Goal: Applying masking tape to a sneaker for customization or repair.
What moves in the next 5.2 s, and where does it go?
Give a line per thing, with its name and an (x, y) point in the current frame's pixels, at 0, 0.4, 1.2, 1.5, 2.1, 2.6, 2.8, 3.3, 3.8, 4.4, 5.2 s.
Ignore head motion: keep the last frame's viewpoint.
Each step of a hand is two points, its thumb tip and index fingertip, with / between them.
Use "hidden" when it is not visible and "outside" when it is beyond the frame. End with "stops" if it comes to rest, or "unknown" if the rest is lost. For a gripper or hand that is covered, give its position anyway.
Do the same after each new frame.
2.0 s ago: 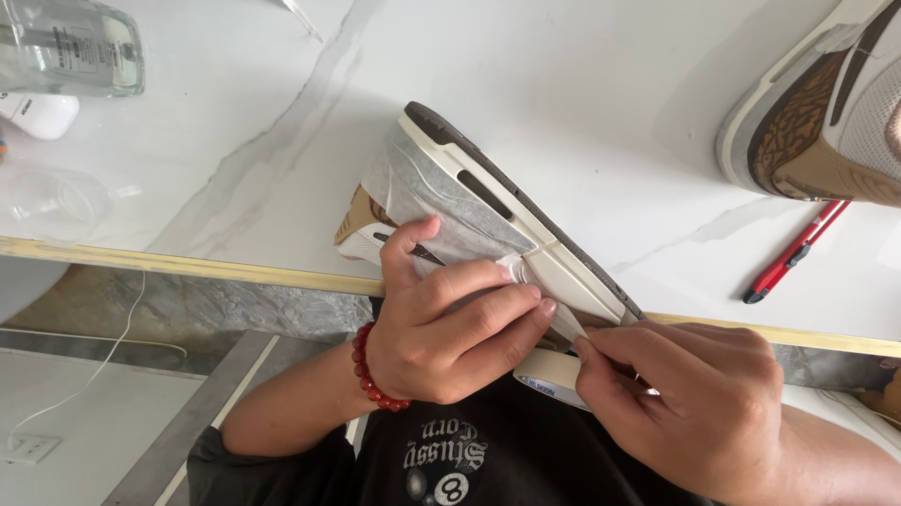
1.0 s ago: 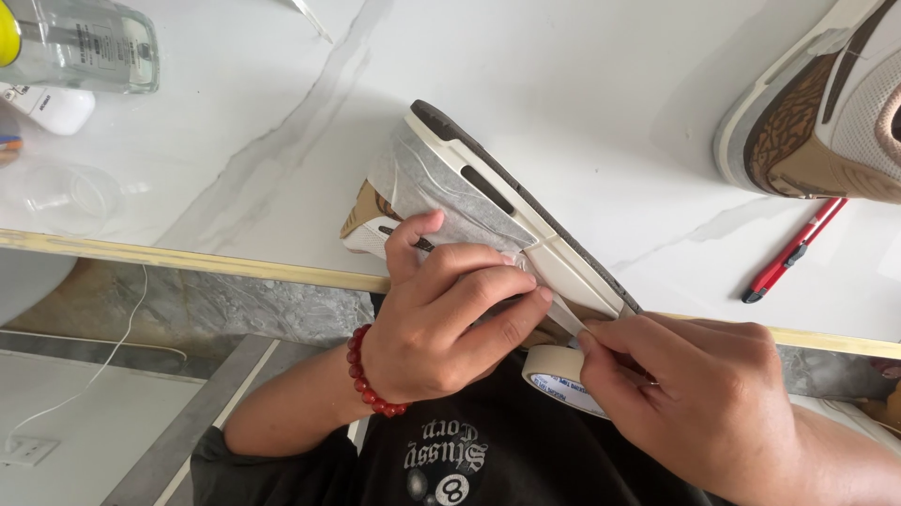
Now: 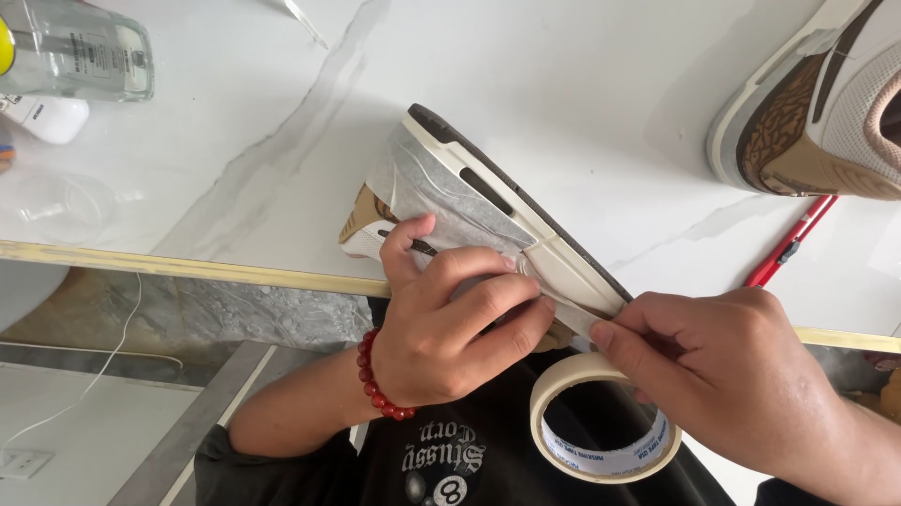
narrow masking tape roll: (605, 419) (590, 397) (608, 411) (620, 415) (630, 423) (631, 435) (651, 442) (719, 430) (670, 463) (571, 456) (527, 415)
left hand: (536, 312)/(545, 312) (537, 309)/(554, 306) (548, 326)/(543, 319) (547, 324)/(546, 320) (525, 278)/(526, 280) (547, 360)/(551, 376) (539, 351)/(550, 361) (559, 336)/(571, 332) (568, 338)/(571, 334) (579, 361)/(550, 349) (548, 362)/(528, 339)
right hand: (596, 335)/(614, 351) (596, 334)/(621, 351) (625, 379)/(630, 349) (634, 380)/(640, 345) (639, 387)/(645, 352) (646, 394)/(630, 325) (649, 386)/(613, 328) (686, 377)/(629, 359) (669, 398)/(618, 376) (591, 445)/(592, 396) (567, 336)/(547, 320)

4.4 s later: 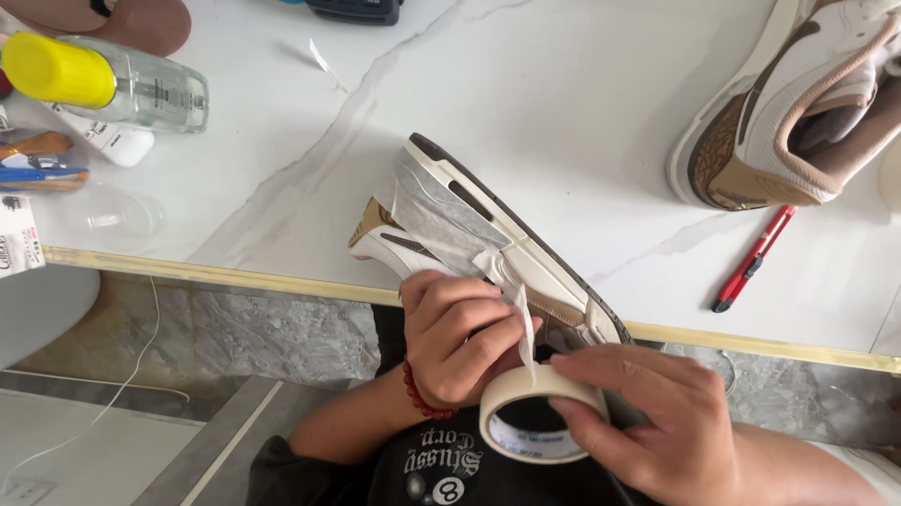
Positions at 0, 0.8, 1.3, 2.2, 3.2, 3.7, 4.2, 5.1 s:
narrow masking tape roll: (543, 413) (505, 375) (504, 377) (501, 382) (479, 392) (461, 476) outside outside
left hand: (549, 329)/(524, 317) (524, 333)/(506, 310) (516, 337)/(502, 318) (520, 345)/(502, 324) (519, 394)/(490, 337) (509, 466)/(470, 441) (496, 483)/(443, 461) outside
right hand: (561, 406)/(560, 360) (541, 311)/(522, 293) (541, 304)/(545, 289) (536, 308)/(525, 289) (553, 372)/(554, 370) (545, 430)/(538, 421) (543, 443)/(546, 439) outside/(554, 487)

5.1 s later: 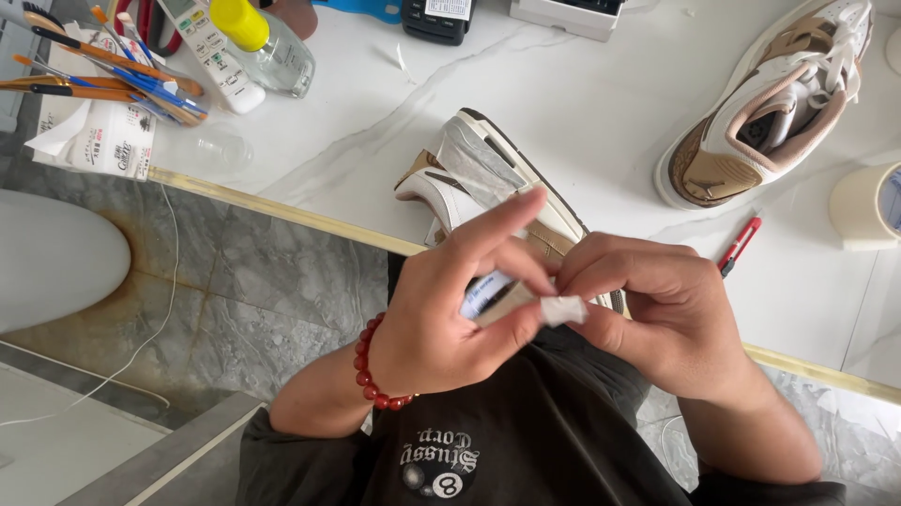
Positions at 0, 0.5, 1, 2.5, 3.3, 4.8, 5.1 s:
white and tan sneaker, partly taped: (497, 194) (497, 194) (497, 194) (497, 194) (497, 194) (522, 205) (521, 206)
narrow masking tape roll: (496, 298) (508, 290) (613, 351) (617, 351) (620, 369) stops
left hand: (550, 307)/(520, 185) (539, 302)/(515, 232) (500, 259)/(450, 180) (531, 186)/(525, 172) (536, 193)/(524, 171) (524, 237)/(524, 201) (527, 242)/(525, 216)
right hand: (576, 318)/(573, 309) (551, 321)/(565, 265) (599, 368)/(610, 328) (585, 391)/(580, 364) (588, 409)/(583, 386) stops

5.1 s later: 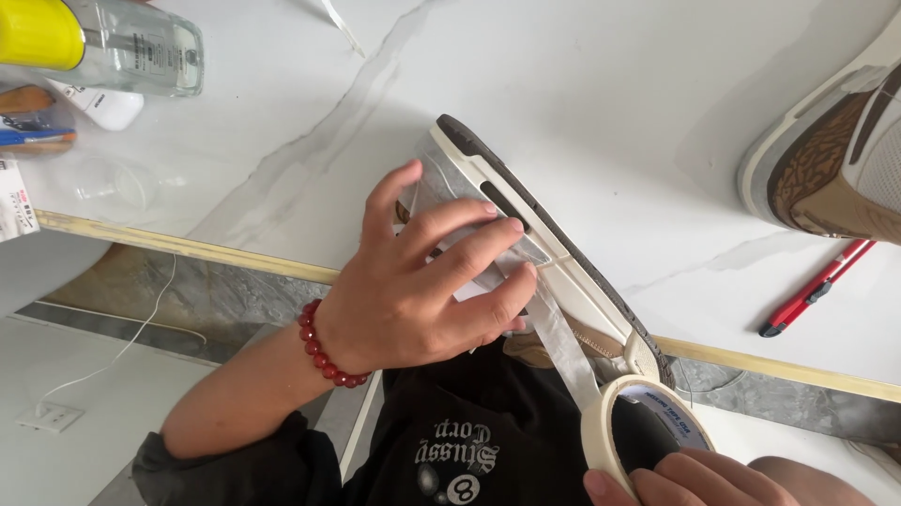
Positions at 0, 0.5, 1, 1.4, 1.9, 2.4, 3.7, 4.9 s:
narrow masking tape roll: (648, 441) (648, 445) (649, 452) (661, 456) (650, 450) (653, 449) (655, 446) (632, 449)
left hand: (526, 318)/(522, 281) (526, 308)/(524, 284) (524, 327)/(521, 278) (515, 295)/(512, 289) (521, 295)/(510, 286) (517, 293)/(514, 286) (525, 318)/(531, 269) (529, 324)/(534, 315)
right hand: (607, 483)/(602, 469) (600, 486)/(617, 475) outside/(644, 484) (681, 494)/(678, 469) (664, 504)/(656, 472) (662, 503)/(661, 473) outside/(641, 471) outside/(606, 478)

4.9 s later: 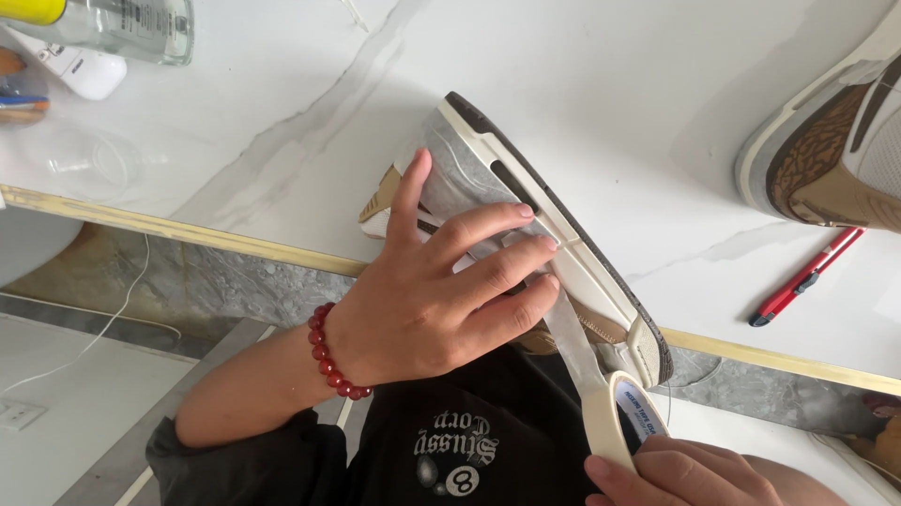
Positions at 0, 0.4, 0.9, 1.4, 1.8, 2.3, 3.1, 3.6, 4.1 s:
white and tan sneaker, partly taped: (521, 242) (519, 243) (501, 232) (501, 228) (504, 231) (508, 232) (509, 232) stops
narrow masking tape roll: (625, 427) (626, 435) (652, 443) (668, 438) (657, 427) (659, 435) (655, 434) (648, 421) (646, 418)
left hand: (534, 301)/(539, 292) (532, 299)/(533, 291) (520, 288)/(520, 275) (531, 290)/(514, 292) (530, 293)/(528, 284) (538, 295)/(546, 291) (544, 311)/(550, 284) (563, 299)/(554, 279) (550, 316)/(552, 280)
right hand: (590, 487)/(601, 455) (619, 501)/(619, 467) (647, 491)/(649, 465) (671, 486)/(669, 462) (626, 494)/(636, 465) (622, 504)/(626, 468) (611, 501)/(616, 466) (594, 470)/(596, 445) (595, 470)/(596, 443)

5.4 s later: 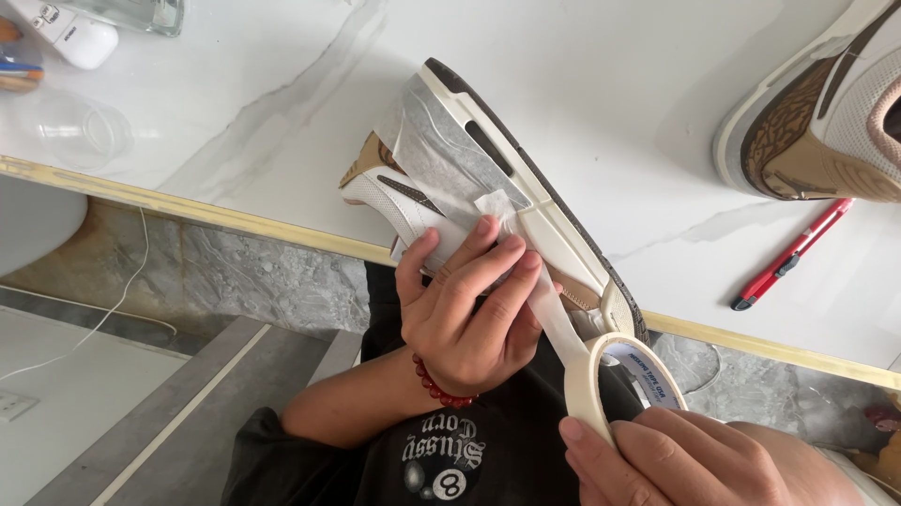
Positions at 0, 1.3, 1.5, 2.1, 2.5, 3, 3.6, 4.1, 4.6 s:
white and tan sneaker, partly taped: (496, 207) (494, 208) (493, 211) (499, 209) (494, 210) (509, 229) (518, 242) (530, 318) (569, 356)
narrow masking tape roll: (625, 398) (661, 399) (667, 399) (668, 396) (664, 377) (640, 386) (673, 403) (688, 393) (766, 364)
left hand: (545, 290)/(529, 254) (535, 284)/(528, 256) (532, 287)/(527, 260) (529, 286)/(536, 265) (536, 296)/(533, 263) (543, 319)/(530, 222) (553, 248)/(606, 162) (531, 360)/(536, 242) (597, 389)/(552, 242)
right hand: (573, 444)/(573, 418) (607, 441)/(592, 420) (616, 442)/(599, 416) (625, 457)/(618, 404) (624, 396)/(627, 307) (611, 405)/(621, 340) (623, 408)/(612, 337) (653, 410)/(668, 391) (700, 399)/(738, 391)

